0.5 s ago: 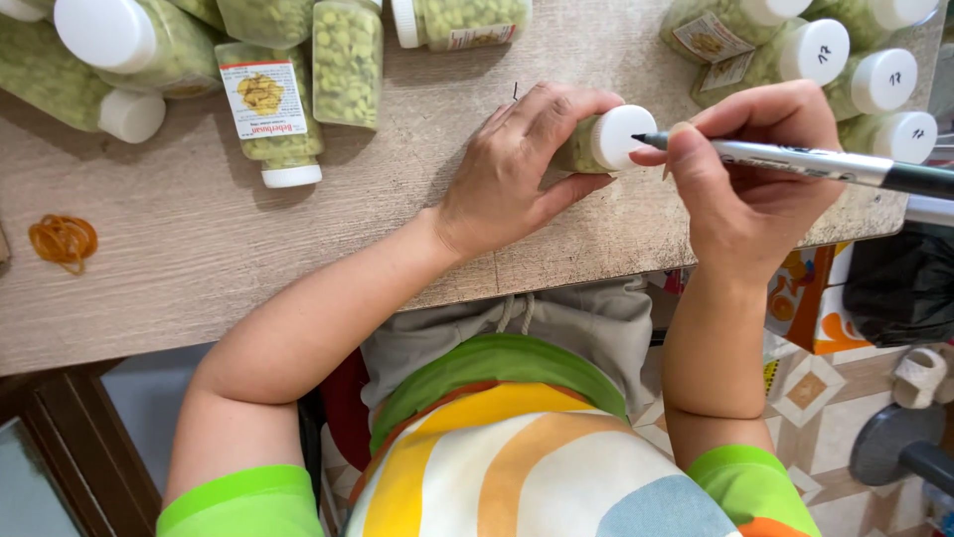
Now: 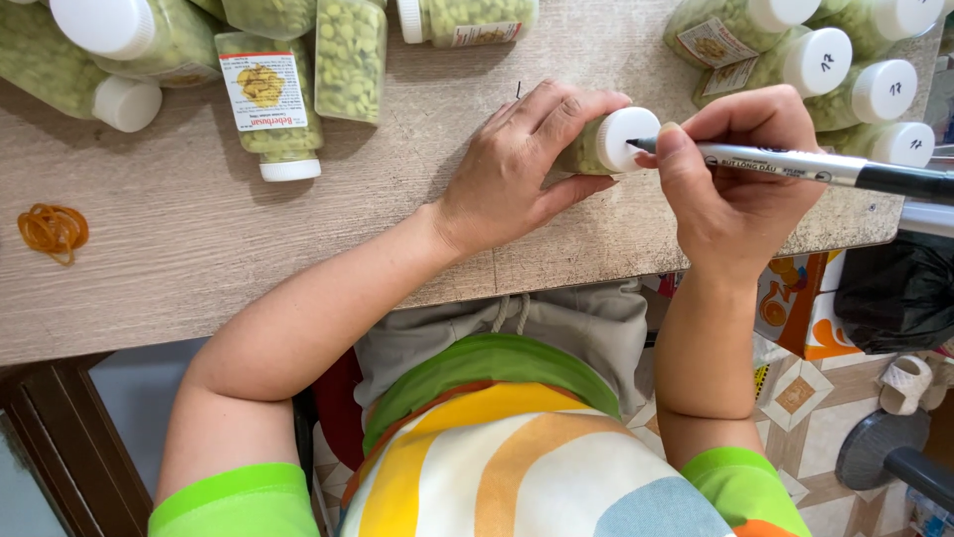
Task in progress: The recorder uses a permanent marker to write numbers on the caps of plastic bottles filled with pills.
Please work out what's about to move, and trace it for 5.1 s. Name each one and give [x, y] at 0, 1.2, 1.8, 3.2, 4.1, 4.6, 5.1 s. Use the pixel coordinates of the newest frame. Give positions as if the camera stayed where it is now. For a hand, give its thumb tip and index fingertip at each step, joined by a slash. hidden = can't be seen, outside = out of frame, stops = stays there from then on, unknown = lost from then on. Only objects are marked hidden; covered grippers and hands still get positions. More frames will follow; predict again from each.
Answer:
white-capped plastic bottle of green pills: [607, 143] [610, 139] [564, 32] [568, 34] [548, 38] stops
black and silver permanent marker: [805, 166] [835, 157] [708, 93] [693, 80] [682, 75] stops
left hand: [612, 184]/[621, 100] [603, 174]/[609, 95] [546, 77]/outside [539, 44]/outside [504, 23]/outside stops
right hand: [671, 127]/[705, 137] [749, 95]/[764, 109] [637, 75]/outside [600, 64]/outside [595, 42]/outside stops

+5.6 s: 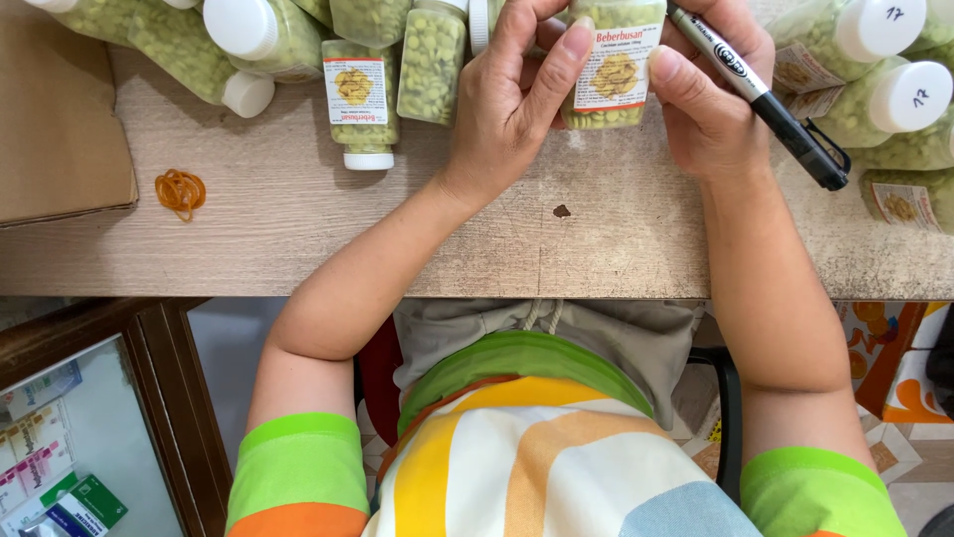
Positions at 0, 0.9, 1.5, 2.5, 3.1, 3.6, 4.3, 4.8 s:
white-capped plastic bottle of green pills: [614, 55] [624, 47] [641, 36] [640, 41] [625, 53] [628, 51] [639, 48] [680, 83]
black and silver permanent marker: [754, 90] [767, 84] [790, 91] [790, 90] [780, 91] [781, 90] [785, 91] [808, 84]
left hand: [577, 46]/[573, 4] [580, 51]/outside [616, 80]/outside [609, 82]/outside [602, 75]/[586, 15] [603, 74]/[584, 8] [612, 86]/outside [653, 135]/[638, 34]
right hand: [663, 63]/outside [672, 56]/outside [690, 58]/outside [690, 62]/outside [676, 57]/[685, 26] [679, 55]/[690, 26] [691, 54]/[694, 33] [745, 16]/[714, 25]

